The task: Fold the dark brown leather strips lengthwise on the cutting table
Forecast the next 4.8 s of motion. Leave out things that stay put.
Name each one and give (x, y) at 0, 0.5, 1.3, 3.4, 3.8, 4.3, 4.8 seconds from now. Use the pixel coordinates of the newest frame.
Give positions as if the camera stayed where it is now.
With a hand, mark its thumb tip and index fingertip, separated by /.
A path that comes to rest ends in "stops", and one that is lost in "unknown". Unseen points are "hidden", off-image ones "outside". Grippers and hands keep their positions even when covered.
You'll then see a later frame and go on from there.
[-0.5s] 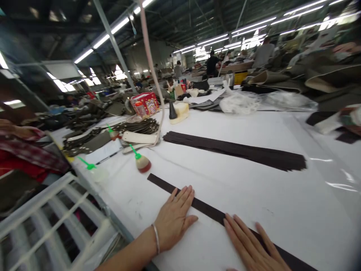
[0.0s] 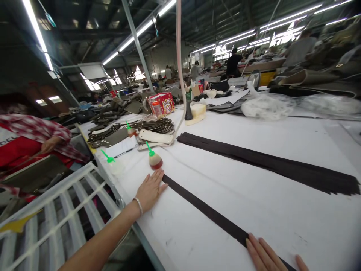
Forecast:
dark brown leather strip: (231, 228) (251, 242) (244, 216) hidden hidden hidden hidden
left hand: (166, 184)/(165, 172) (176, 190)/(181, 183) (201, 164)/(200, 165) unknown

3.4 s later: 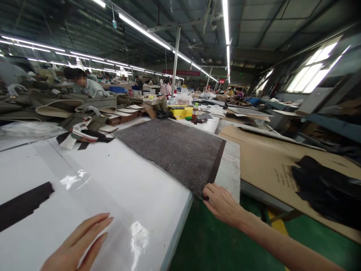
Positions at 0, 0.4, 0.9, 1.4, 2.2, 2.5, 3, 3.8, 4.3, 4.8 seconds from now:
dark brown leather strip: (217, 163) (220, 160) (221, 163) (252, 142) (218, 151) (143, 210) outside outside outside hidden
left hand: (100, 236)/(112, 219) (171, 216)/(179, 209) (203, 206)/(209, 199) (202, 208)/(209, 199) (174, 189)/(175, 185) outside/(86, 249) unknown
right hand: (206, 200)/(205, 199) (210, 196)/(209, 200) (223, 186)/(224, 189) (331, 132)/(318, 138) (186, 167)/(187, 169) (92, 255)/(88, 262) unknown

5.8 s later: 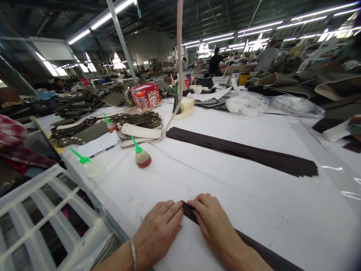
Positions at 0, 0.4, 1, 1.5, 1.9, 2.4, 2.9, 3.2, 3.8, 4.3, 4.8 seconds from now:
dark brown leather strip: (257, 248) (258, 249) (254, 245) (266, 250) (300, 270) (305, 270) outside outside outside outside outside
left hand: (178, 223)/(186, 212) (178, 222)/(186, 211) (175, 221)/(183, 211) (176, 219)/(186, 213) (180, 220)/(192, 207) (187, 224)/(198, 210) (192, 227)/(205, 215) (198, 225)/(207, 216) (241, 257)/(264, 247) (236, 258)/(267, 250) (234, 257)/(271, 255)
right hand: (198, 210)/(186, 206) (197, 217)/(186, 209) (198, 217)/(184, 205) (204, 215)/(189, 203) (212, 223)/(207, 225) (221, 231)/(212, 227) (245, 246)/(235, 245) (263, 257)/(254, 259) (285, 270)/outside outside outside

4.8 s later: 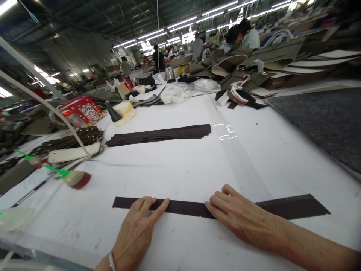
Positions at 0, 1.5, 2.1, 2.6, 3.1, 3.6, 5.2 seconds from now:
dark brown leather strip: (209, 210) (222, 213) (218, 216) (235, 219) (239, 219) (242, 220) (213, 215)
left hand: (145, 215)/(167, 200) (201, 223)/(234, 208) (238, 224)/(263, 212) (265, 231)/(294, 219) (262, 230)/(299, 222) (265, 232)/(301, 223) (250, 231)/(270, 219)
right hand: (219, 209)/(213, 214) (279, 220)/(272, 223) (312, 227)/(301, 228) (331, 234)/(314, 227) (343, 234)/(329, 230) outside/(342, 230) (350, 260)/(301, 220)

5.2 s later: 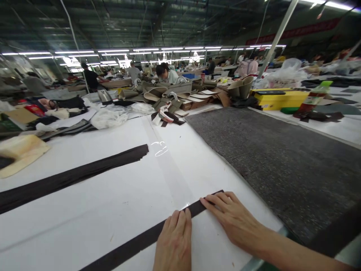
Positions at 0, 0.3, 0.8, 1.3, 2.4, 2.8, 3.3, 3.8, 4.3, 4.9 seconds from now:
dark brown leather strip: (147, 239) (131, 246) (123, 257) (76, 173) hidden hidden hidden hidden hidden hidden
left hand: (178, 232)/(188, 212) outside/(117, 245) outside (4, 194)/(6, 198) unknown

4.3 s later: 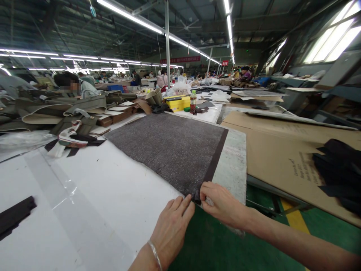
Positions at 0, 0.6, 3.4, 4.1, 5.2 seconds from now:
right hand: (207, 200)/(205, 204) (202, 206)/(202, 205) unknown

